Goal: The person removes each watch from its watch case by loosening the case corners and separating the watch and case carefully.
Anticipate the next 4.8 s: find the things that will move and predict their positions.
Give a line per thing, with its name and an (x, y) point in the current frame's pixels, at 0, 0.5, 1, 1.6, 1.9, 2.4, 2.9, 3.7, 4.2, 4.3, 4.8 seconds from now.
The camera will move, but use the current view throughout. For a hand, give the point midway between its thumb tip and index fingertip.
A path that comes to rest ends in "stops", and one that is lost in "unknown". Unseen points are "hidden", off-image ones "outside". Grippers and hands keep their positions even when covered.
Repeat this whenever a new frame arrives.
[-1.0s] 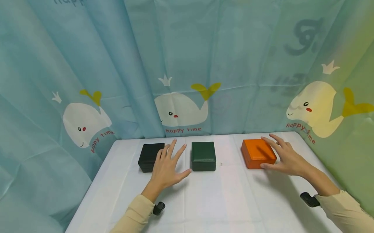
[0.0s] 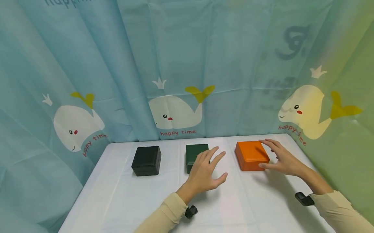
left hand: (226, 164) (237, 162) (242, 158) stops

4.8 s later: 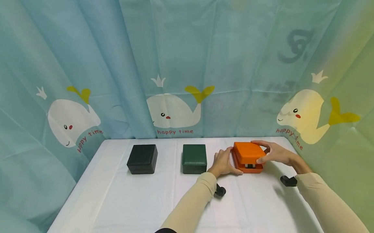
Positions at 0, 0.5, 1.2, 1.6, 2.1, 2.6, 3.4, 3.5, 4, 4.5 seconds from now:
right hand: (254, 152) (254, 151) (255, 147) (254, 142) (254, 140) (254, 139) (255, 137) (256, 136) (260, 137) (263, 140)

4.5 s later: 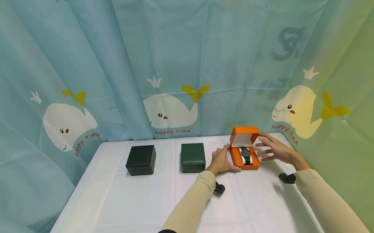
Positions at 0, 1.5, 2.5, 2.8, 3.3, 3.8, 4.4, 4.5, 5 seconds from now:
left hand: (236, 158) (236, 158) (236, 157) (237, 156) (237, 154) (242, 155) stops
right hand: (260, 137) (252, 154) stops

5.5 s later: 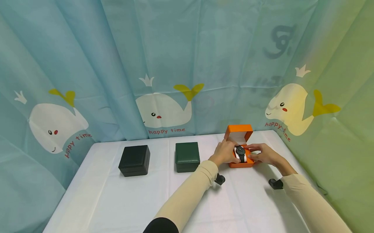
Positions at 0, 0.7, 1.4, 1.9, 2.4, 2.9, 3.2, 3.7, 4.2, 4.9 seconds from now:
left hand: (240, 154) (240, 154) (242, 149) (242, 147) (240, 150) (239, 151) (238, 150) (238, 151) (239, 151) (241, 152)
right hand: (246, 153) (247, 154) (247, 154) (247, 154) (247, 153) (247, 154) (246, 153) (248, 148) (247, 145) (244, 146)

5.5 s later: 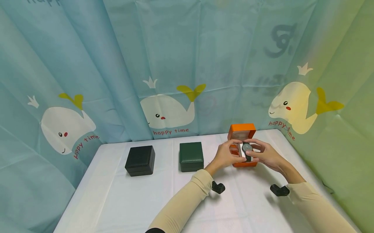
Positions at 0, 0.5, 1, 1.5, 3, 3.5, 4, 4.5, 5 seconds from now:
black wristwatch: (247, 150) (247, 151) (248, 151) (248, 151) (254, 150) stops
right hand: (246, 148) (246, 149) (245, 150) (247, 150) (253, 147) (254, 148) stops

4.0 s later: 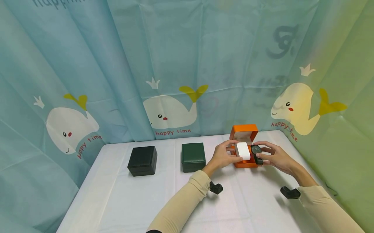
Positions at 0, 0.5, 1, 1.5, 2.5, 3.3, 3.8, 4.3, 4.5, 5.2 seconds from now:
black wristwatch: (257, 153) (257, 153) (258, 153) (258, 155) (261, 167) (256, 178) stops
right hand: (255, 151) (257, 151) (257, 151) (258, 153) (260, 165) (255, 176) stops

